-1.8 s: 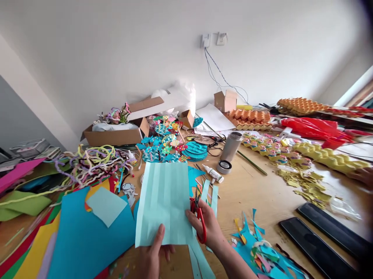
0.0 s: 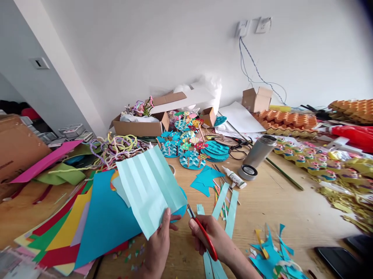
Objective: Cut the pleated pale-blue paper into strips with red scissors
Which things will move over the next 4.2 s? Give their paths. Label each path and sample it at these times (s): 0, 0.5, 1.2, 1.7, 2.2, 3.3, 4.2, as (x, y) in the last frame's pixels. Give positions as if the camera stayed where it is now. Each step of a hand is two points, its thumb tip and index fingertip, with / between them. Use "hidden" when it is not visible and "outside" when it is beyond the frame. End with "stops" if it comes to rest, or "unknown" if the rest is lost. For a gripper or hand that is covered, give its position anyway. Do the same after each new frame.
pleated pale-blue paper sheet: (150, 190) (154, 190) (155, 194) (153, 194) (154, 194) (155, 195) (160, 194)
left hand: (172, 209)/(176, 212) (173, 212)/(174, 211) (176, 211)/(178, 214) (177, 216)/(178, 219) (177, 216)/(180, 225) (179, 214)/(182, 217) (179, 213)/(183, 224)
right hand: (188, 221)/(196, 235) (184, 230)/(194, 240) (182, 228)/(190, 241) (182, 226)/(188, 241) (183, 224)/(188, 240) (182, 225)/(191, 239) (182, 225)/(192, 237)

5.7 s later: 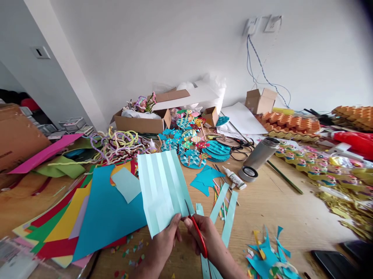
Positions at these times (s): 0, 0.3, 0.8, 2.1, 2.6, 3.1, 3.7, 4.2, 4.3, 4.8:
pleated pale-blue paper sheet: (164, 191) (165, 192) (165, 192) (169, 182) (174, 178) (180, 179) (172, 182) (169, 184) stops
left hand: (179, 214)/(176, 242) (181, 215)/(178, 243) (181, 215)/(178, 244) (183, 214)/(190, 225) (182, 212)/(185, 223) (179, 209)/(177, 216) (174, 209)/(175, 211) (173, 206)/(172, 215) (175, 207)/(173, 211) (177, 209)/(177, 222)

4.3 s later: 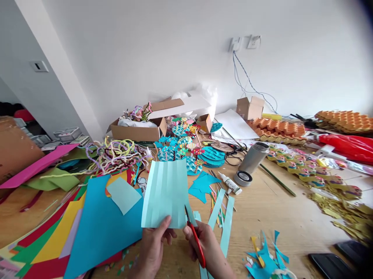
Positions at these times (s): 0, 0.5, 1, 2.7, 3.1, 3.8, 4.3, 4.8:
left hand: (172, 216)/(170, 220) (174, 218)/(174, 232) (176, 221)/(175, 230) (179, 230)/(179, 237) (177, 226)/(176, 247) (175, 222)/(174, 241) (176, 225)/(177, 246) (180, 227)/(181, 251)

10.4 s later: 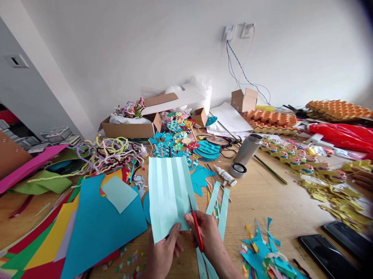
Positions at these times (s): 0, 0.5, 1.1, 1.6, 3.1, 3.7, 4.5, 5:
pleated pale-blue paper sheet: (171, 197) (172, 198) (173, 198) (176, 198) (179, 200) stops
red-handled scissors: (195, 216) (195, 215) (196, 215) (197, 213) (199, 213) stops
left hand: (181, 223)/(182, 244) (183, 223)/(182, 251) (182, 224)/(182, 247) (184, 225)/(183, 245) (184, 225)/(186, 242) (185, 227)/(186, 243) stops
right hand: (183, 214)/(192, 228) (183, 215)/(194, 226) (184, 213)/(193, 226) (186, 212)/(195, 225) (189, 208)/(201, 225) (189, 209)/(200, 224) (191, 208)/(203, 222) (191, 206)/(203, 222)

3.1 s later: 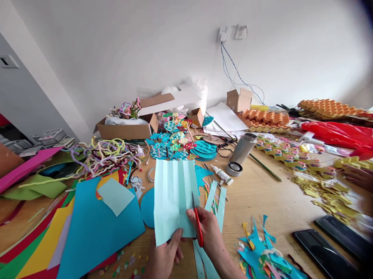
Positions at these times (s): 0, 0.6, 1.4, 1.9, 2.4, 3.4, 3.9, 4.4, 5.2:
left hand: (182, 226)/(185, 243) (182, 227)/(184, 243) (184, 228)/(185, 243) (184, 228)/(185, 243) (185, 230)/(185, 245) stops
right hand: (187, 208)/(198, 224) (187, 209)/(198, 224) (188, 208)/(201, 222) (189, 206)/(200, 222) (190, 206)/(202, 221) (191, 205)/(201, 221) stops

